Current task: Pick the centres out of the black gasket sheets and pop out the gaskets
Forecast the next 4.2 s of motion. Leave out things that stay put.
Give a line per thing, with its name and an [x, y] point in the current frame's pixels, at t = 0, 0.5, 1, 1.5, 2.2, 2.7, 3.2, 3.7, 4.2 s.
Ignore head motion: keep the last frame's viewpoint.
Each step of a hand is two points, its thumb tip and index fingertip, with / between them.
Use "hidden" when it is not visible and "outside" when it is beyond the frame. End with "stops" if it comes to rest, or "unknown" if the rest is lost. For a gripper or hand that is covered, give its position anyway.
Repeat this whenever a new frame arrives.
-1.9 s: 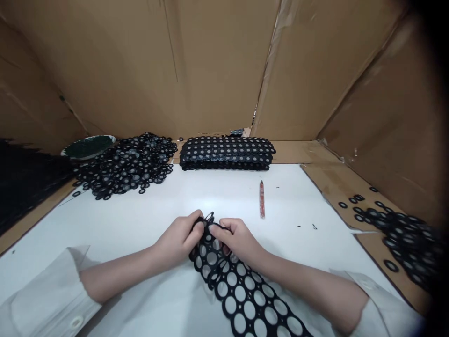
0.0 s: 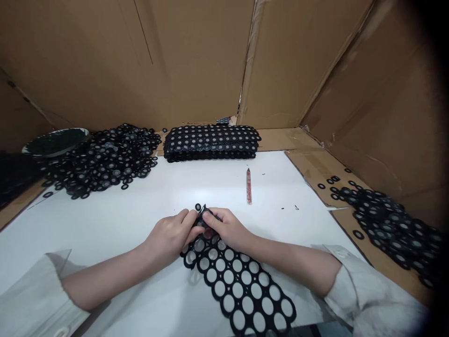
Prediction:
black gasket sheet with large empty holes: [235, 276] [236, 278] [235, 279] [227, 279] [210, 255] [204, 234] [198, 232] [191, 257] [195, 261]
left hand: [200, 226]/[194, 227] [197, 226]/[194, 229] [164, 189]/[167, 206] [205, 209]/[208, 204] [165, 184]/[165, 187] [80, 130]/[78, 132] unknown
right hand: [202, 214]/[203, 228] [199, 222]/[203, 229] [202, 222]/[204, 231] [203, 248]/[204, 254] [204, 237]/[202, 233] [202, 211]/[201, 217] [191, 193]/[191, 191] [174, 206]/[175, 203] [179, 213]/[181, 214]

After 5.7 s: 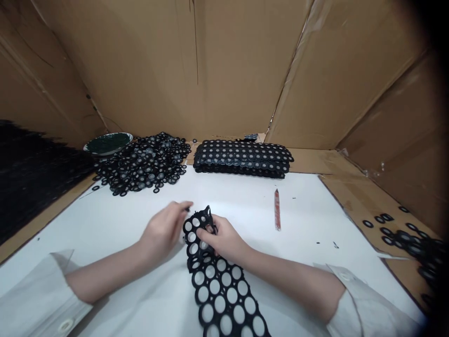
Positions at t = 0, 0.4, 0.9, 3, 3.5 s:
black gasket sheet with large empty holes: [220, 284] [218, 283] [208, 270] outside outside
left hand: [181, 210]/[189, 202] [197, 216]/[203, 223] [101, 157]/[104, 150] unknown
right hand: [197, 230]/[200, 231] [197, 235]/[203, 238] [197, 233]/[204, 237] [111, 146]/[100, 142] outside

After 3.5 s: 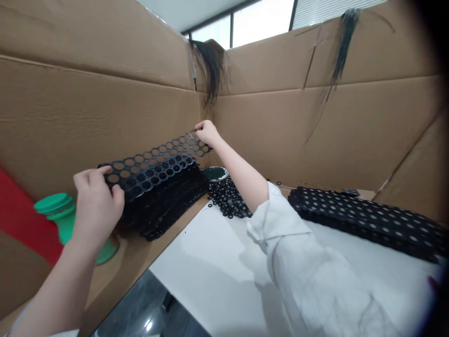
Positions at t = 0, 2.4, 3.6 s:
black gasket sheet with small holes: [365, 213] [365, 213] [361, 199]
left hand: [121, 186]/[113, 166] outside [324, 193]/[320, 189]
right hand: [199, 134]/[195, 131] [441, 198]/[442, 199] [409, 219]/[421, 211]

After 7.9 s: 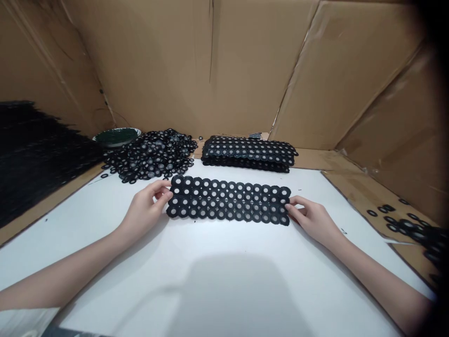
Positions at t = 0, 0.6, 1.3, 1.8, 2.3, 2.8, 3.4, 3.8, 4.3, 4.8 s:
pink pen-shaped pick: [289, 196] [289, 196] [289, 196] [289, 196] hidden hidden [302, 201] [293, 187] [211, 189] [215, 196]
left hand: [171, 192]/[173, 187] [174, 192]/[174, 188] [173, 190]/[172, 186] [174, 191]/[171, 188] [174, 192]/[171, 188] [175, 193]/[173, 190] [179, 195]/[178, 194] [177, 196]/[177, 195] [180, 196]/[183, 190] [181, 195]/[181, 192]
right hand: [287, 205]/[290, 212] [290, 206]/[291, 210] [293, 208]/[291, 211] [289, 207]/[289, 211] [292, 204]/[291, 207] [291, 205]/[290, 207] [306, 207]/[298, 200] [293, 185]/[288, 180] [201, 176]/[200, 201] [203, 189]/[203, 208]

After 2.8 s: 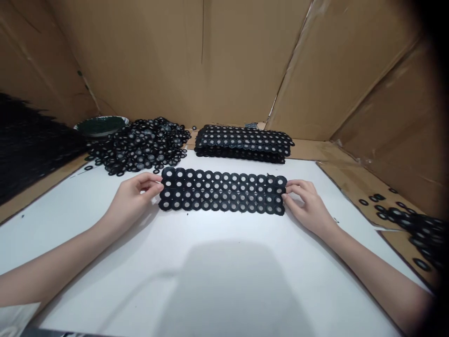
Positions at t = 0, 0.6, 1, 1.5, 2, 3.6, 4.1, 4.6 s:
black gasket sheet with small holes: [223, 192] [219, 195] [218, 196] [219, 196] [219, 196] [211, 196] stops
pink pen-shaped pick: hidden [297, 192] [290, 178] [206, 182] [209, 191] [224, 212] hidden hidden
left hand: [164, 186]/[163, 183] [169, 188]/[168, 187] [167, 189]/[167, 188] [170, 189]/[174, 183] [171, 188]/[171, 185] [173, 201]/[175, 196] [172, 202]/[174, 190] [170, 200]/[172, 191]
right hand: [285, 196]/[284, 198] [300, 198]/[292, 191] [288, 176]/[283, 171] [191, 167]/[192, 194] [195, 182]/[194, 201] [218, 202]/[218, 205] unknown

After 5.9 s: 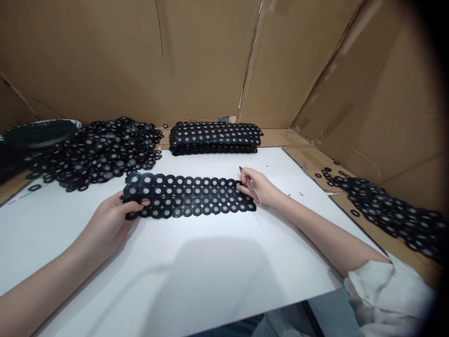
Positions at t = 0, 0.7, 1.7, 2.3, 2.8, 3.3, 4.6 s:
black gasket sheet with small holes: [192, 197] [192, 189] [204, 193] [208, 194] [206, 193] [207, 193] [205, 189]
pink pen-shaped pick: [250, 184] [264, 176] [257, 173] [189, 182] [181, 189] [185, 193] [180, 205]
left hand: [146, 205]/[145, 197] [146, 204]/[146, 193] [161, 208]/[162, 195] [156, 187]/[151, 193] [156, 193]/[156, 198] [156, 202]/[146, 207] [158, 209]/[154, 198]
right hand: [239, 188]/[245, 186] [247, 169]/[257, 171] [245, 171]/[254, 171] [171, 180]/[170, 178] [167, 185]/[168, 185] [169, 193]/[174, 204] [161, 202]/[169, 212]

